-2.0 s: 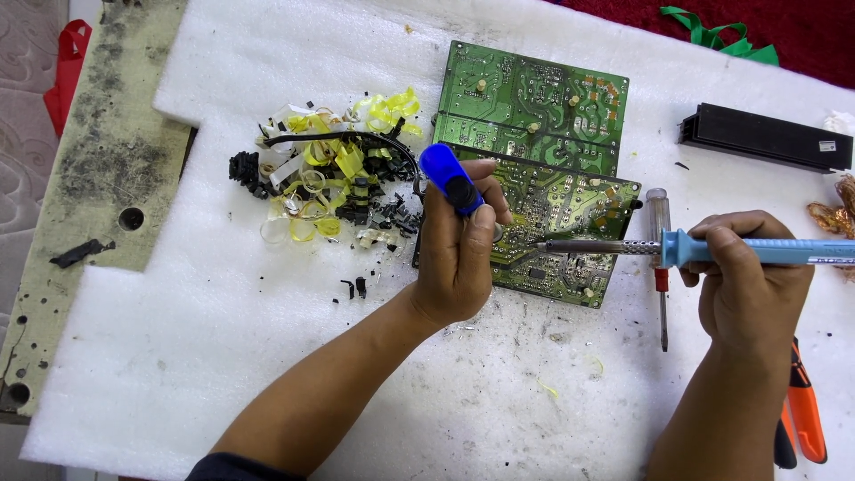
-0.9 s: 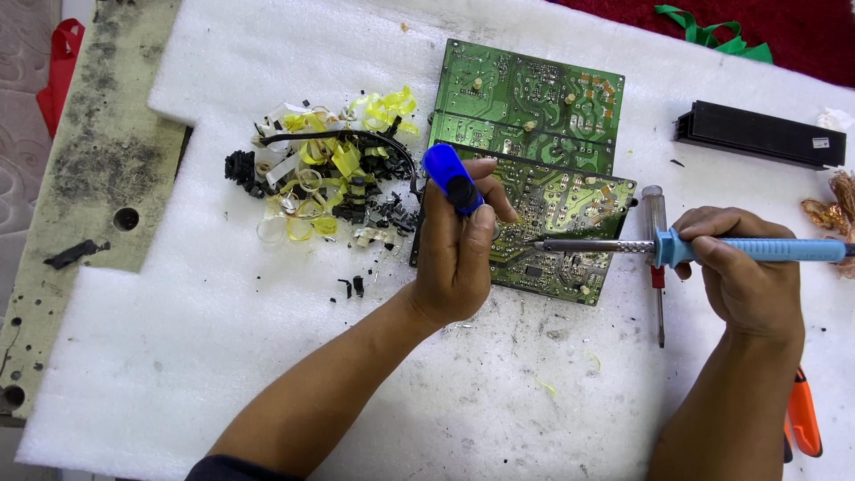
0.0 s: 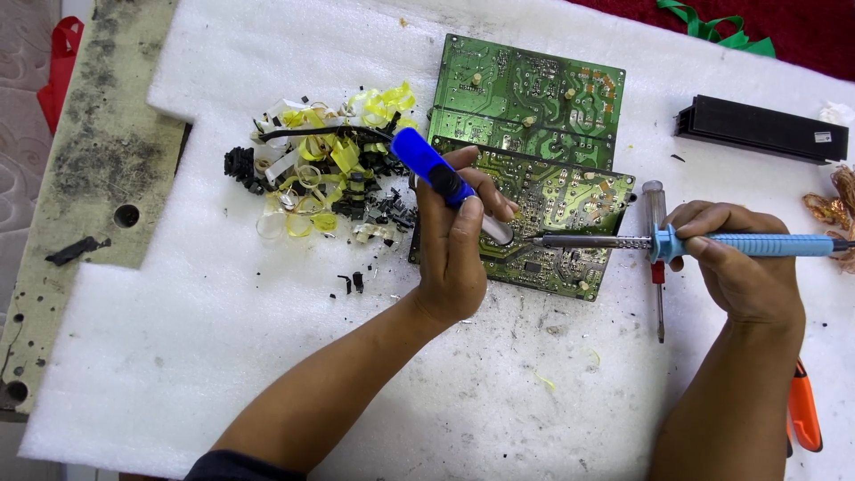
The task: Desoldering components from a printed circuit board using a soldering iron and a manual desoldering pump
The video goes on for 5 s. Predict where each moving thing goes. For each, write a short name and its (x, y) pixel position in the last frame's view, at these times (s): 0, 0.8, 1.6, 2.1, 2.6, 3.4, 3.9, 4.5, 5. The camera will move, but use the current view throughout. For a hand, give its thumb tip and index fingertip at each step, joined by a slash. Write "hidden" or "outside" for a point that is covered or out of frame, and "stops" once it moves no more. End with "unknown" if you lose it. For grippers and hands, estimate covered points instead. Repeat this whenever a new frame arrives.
blue and silver desoldering pump: (452, 188) (464, 169) (453, 171) (459, 174) (465, 174) (466, 173) (466, 174) (473, 176) (474, 172)
light blue soldering iron: (675, 243) (674, 253) (671, 236) (673, 233) (675, 230) (676, 229) (677, 237) (675, 222) (668, 192)
left hand: (471, 203)/(477, 161) (483, 176)/(487, 127) (474, 181)/(474, 142) (482, 186)/(486, 149) (488, 189)/(490, 162) (490, 189)/(493, 159) (490, 190)/(492, 154) (496, 191)/(496, 149) (497, 188)/(496, 145)
right hand: (689, 247)/(682, 238) (681, 257)/(679, 255) (692, 220)/(680, 223) (699, 206)/(686, 220) (712, 190)/(688, 214) (715, 189)/(688, 214) (705, 212)/(701, 231) (693, 198)/(691, 213) (674, 164)/(680, 181)

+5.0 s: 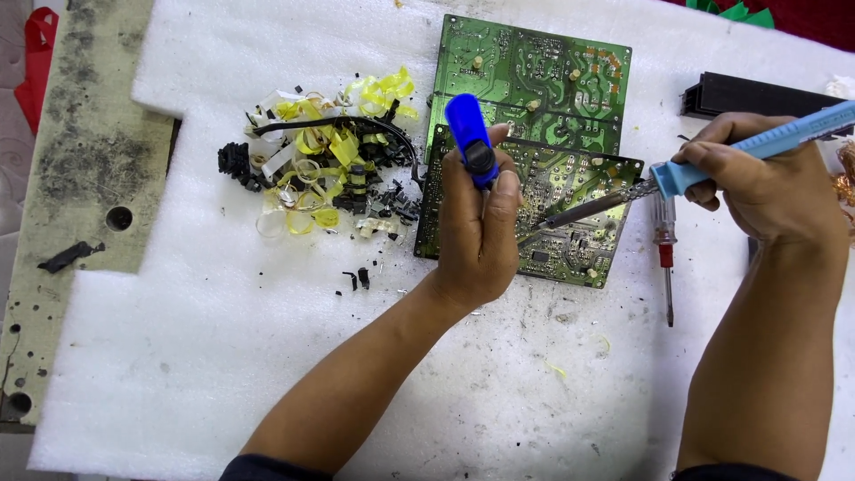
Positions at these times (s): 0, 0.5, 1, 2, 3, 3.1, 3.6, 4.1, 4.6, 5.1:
blue and silver desoldering pump: (482, 164) (478, 171) (494, 187) (436, 173) (464, 158) (466, 157) (468, 154) (487, 173) (557, 245) (466, 174)
light blue soldering iron: (677, 176) (681, 184) (685, 201) (686, 216) (684, 207) (683, 203) (680, 197) (679, 201) (731, 185) (721, 189)
left hand: (507, 180)/(505, 135) (499, 183)/(506, 140) (515, 199)/(521, 156) (392, 135)/(459, 202) (491, 171)/(486, 132) (493, 167)/(487, 129) (493, 166)/(484, 118) (514, 186)/(509, 139) (579, 249)/(588, 220) (406, 174)/(495, 201)
right hand: (684, 147)/(690, 164) (686, 159)/(692, 176) (706, 171)/(704, 192) (727, 180)/(698, 200) (707, 180)/(697, 196) (703, 177)/(694, 192) (698, 173)/(691, 181) (696, 175)/(689, 185) (789, 138)/(750, 171) (773, 134)/(732, 173)

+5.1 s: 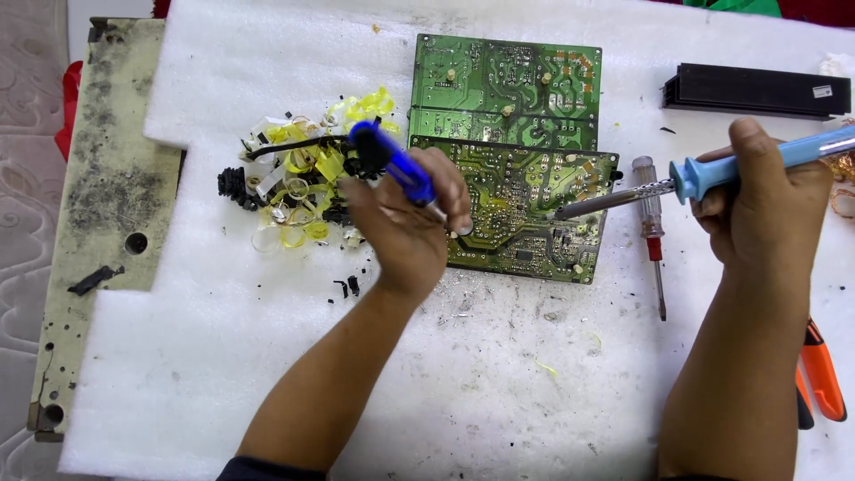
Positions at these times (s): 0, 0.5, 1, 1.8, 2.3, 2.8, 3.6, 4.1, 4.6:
blue and silver desoldering pump: (413, 180) (389, 165) (396, 165) (423, 165) (424, 165) (425, 166) (428, 164) (424, 165) (435, 172)
light blue soldering iron: (696, 178) (670, 179) (661, 179) (648, 183) (650, 193) (647, 199) (645, 190) (628, 152) (635, 159)
left hand: (355, 185)/(445, 204) (373, 142)/(392, 128) (377, 149)/(405, 135) (448, 174)/(445, 142) (448, 174)/(446, 145) (447, 175)/(446, 144) (448, 175)/(447, 138) (445, 172)/(443, 138) (456, 181)/(451, 141)
right hand: (740, 119)/(706, 161) (703, 123)/(674, 163) (692, 125)/(663, 162) (674, 143)/(656, 166) (676, 163)/(664, 176) (668, 177)/(657, 182) (668, 159)/(658, 176) (634, 115)/(630, 139) (644, 124)/(637, 147)

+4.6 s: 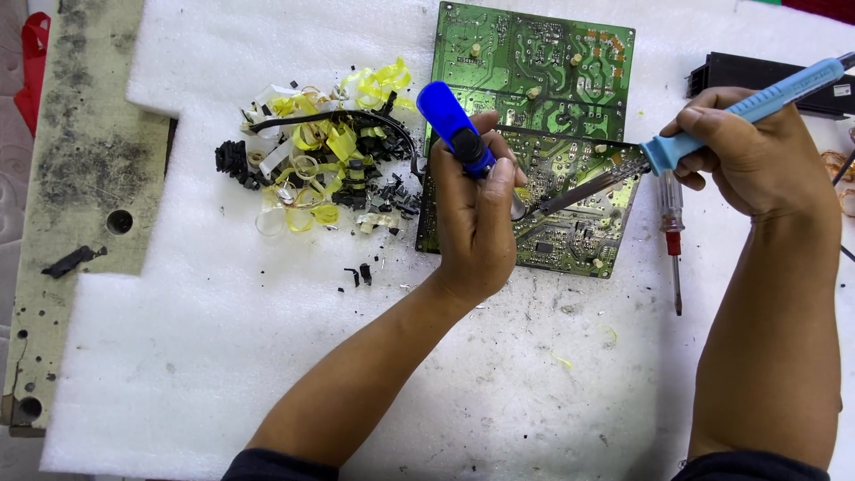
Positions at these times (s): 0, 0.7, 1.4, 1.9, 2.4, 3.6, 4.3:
blue and silver desoldering pump: (476, 156) (553, 202) (435, 153) (429, 138) (471, 163) (481, 166) (490, 174)
light blue soldering iron: (668, 151) (778, 192) (696, 201) (697, 196) (683, 196) (681, 209) (681, 209)
left hand: (499, 167)/(494, 123) (565, 219)/(567, 182) (426, 129)/(447, 109) (443, 134)/(440, 101) (496, 172)/(495, 131) (506, 179)/(504, 133) (515, 186)/(510, 138)
right hand: (680, 114)/(671, 138) (850, 151)/(822, 170) (743, 159)/(713, 183) (745, 153)/(713, 178) (728, 154)/(697, 178) (731, 163)/(719, 199) (719, 174)/(699, 195)

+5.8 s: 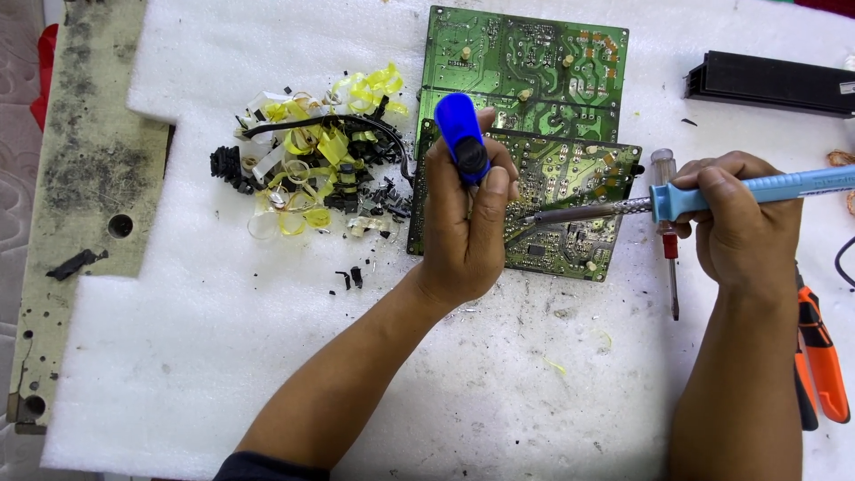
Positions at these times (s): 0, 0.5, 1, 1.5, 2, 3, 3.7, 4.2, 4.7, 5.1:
blue and silver desoldering pump: (473, 162) (451, 159) (463, 171) (469, 177) (485, 193) (414, 154) (428, 147) (470, 173) (458, 169) (444, 161)
light blue soldering iron: (673, 202) (672, 201) (673, 208) (674, 209) (691, 201) stops
left hand: (497, 174)/(491, 124) (476, 174)/(470, 123) (487, 187)/(482, 134) (492, 193)/(486, 138) (507, 204)/(502, 155) (410, 135)/(424, 114) (447, 157)/(442, 112) (489, 182)/(498, 146) (479, 179)/(482, 139) (467, 170)/(472, 132)
right hand: (702, 170)/(687, 185) (695, 175)/(684, 186) (698, 190)/(689, 195) (697, 192)/(686, 196) (722, 168)/(707, 184) (730, 159)/(703, 177) stops

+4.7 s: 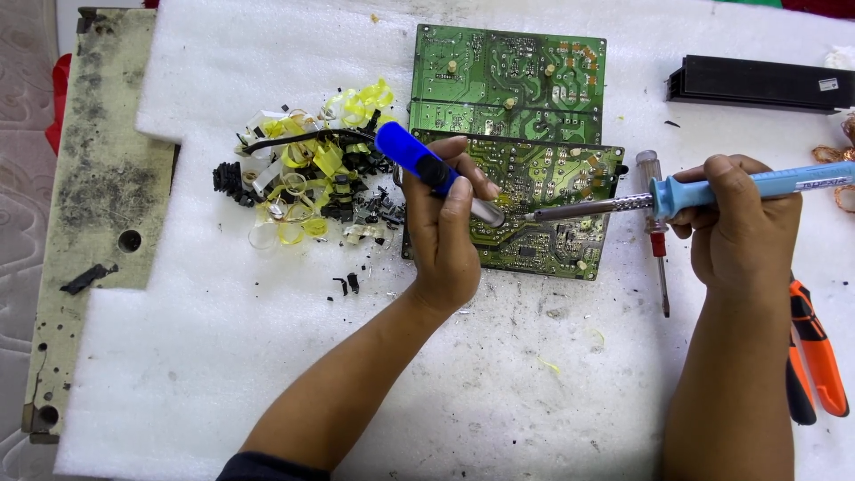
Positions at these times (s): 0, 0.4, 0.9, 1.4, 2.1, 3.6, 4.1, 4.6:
blue and silver desoldering pump: (441, 176) (427, 170) (418, 165) (401, 148) (386, 143) (493, 156) (499, 194) (495, 187)
light blue soldering iron: (672, 196) (673, 196) (668, 195) (678, 190) (708, 177) (779, 189) (730, 218) (782, 255)
left hand: (462, 185)/(463, 148) (449, 177)/(453, 142) (446, 175)/(440, 135) (428, 152)/(412, 108) (395, 137)/(387, 100) (525, 165)/(516, 109) (522, 201)/(523, 160) (518, 200)/(524, 153)
right hand: (713, 161)/(695, 177) (712, 158)/(689, 177) (706, 158)/(680, 174) (713, 156)/(692, 175) (752, 134)/(722, 164) (850, 143)/(807, 178) (794, 160)/(754, 193) outside/(820, 244)

